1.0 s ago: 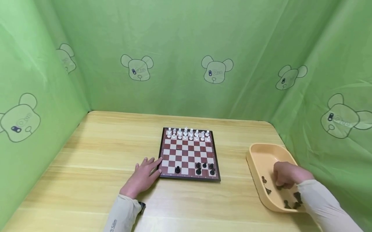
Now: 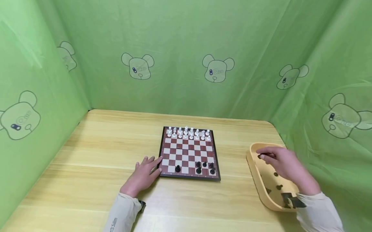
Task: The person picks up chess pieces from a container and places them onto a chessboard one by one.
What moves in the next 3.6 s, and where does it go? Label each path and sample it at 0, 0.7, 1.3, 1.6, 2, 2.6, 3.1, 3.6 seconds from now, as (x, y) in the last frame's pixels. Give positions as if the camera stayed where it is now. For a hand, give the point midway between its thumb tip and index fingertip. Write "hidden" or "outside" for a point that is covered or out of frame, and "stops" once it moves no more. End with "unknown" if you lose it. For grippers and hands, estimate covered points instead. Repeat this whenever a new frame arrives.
small black chess piece: (260, 157) (229, 150) (195, 144) (183, 148) (174, 158) (171, 165) (171, 168) (171, 168)
right hand: (266, 154) (236, 150) (202, 145) (189, 149) (181, 157) (178, 164) (178, 166) (182, 164)

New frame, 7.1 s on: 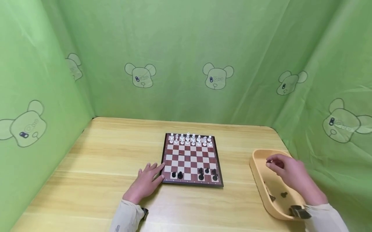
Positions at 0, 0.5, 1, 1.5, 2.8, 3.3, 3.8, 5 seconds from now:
black pawn: (269, 161) (249, 155) (227, 147) (204, 146) (193, 165) (194, 168) stops
right hand: (274, 161) (255, 156) (234, 147) (211, 147) (200, 165) (201, 167) (202, 168) (255, 168)

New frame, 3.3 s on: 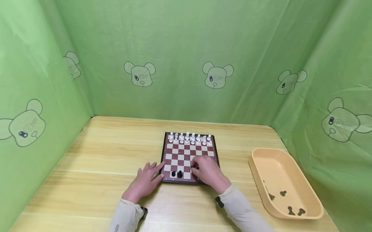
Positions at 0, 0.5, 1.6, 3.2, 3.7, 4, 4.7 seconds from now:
black pawn: (283, 193) (283, 193) hidden hidden (284, 192) (287, 184) (253, 162)
right hand: (201, 166) (202, 167) (255, 167) unknown

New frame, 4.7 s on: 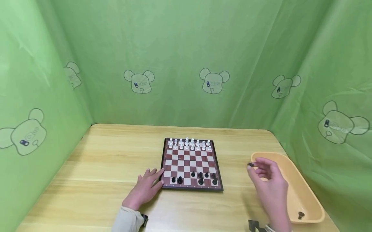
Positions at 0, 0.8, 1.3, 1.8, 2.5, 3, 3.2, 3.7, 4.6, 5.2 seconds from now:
black pawn: (251, 165) (219, 150) (209, 142) (203, 142) (198, 146) (193, 151) (190, 156) (187, 166) (186, 172) (187, 174)
right hand: (260, 163) (226, 150) (217, 141) (211, 142) (205, 145) (201, 150) (199, 154) (195, 165) (194, 171) (195, 169)

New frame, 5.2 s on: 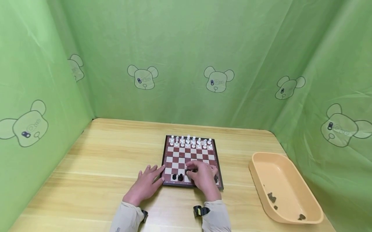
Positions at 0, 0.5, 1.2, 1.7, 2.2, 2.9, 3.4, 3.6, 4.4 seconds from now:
tall black chess piece: (272, 197) (272, 197) (272, 197) (272, 197) (272, 196) (272, 195) (270, 188) (273, 187) (279, 185)
right hand: (196, 167) (211, 164) (287, 165) (283, 187) unknown

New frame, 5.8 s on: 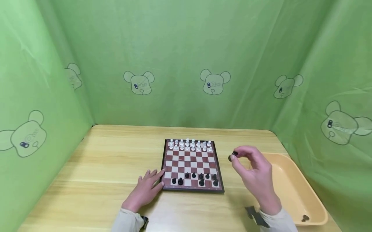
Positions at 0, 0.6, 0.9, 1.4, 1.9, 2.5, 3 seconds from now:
tall black chess piece: (232, 156) (215, 154) (208, 154) (197, 162) (193, 167) (189, 173) (188, 178)
right hand: (242, 155) (225, 152) (218, 153) (208, 160) (202, 164) (197, 171) (196, 175)

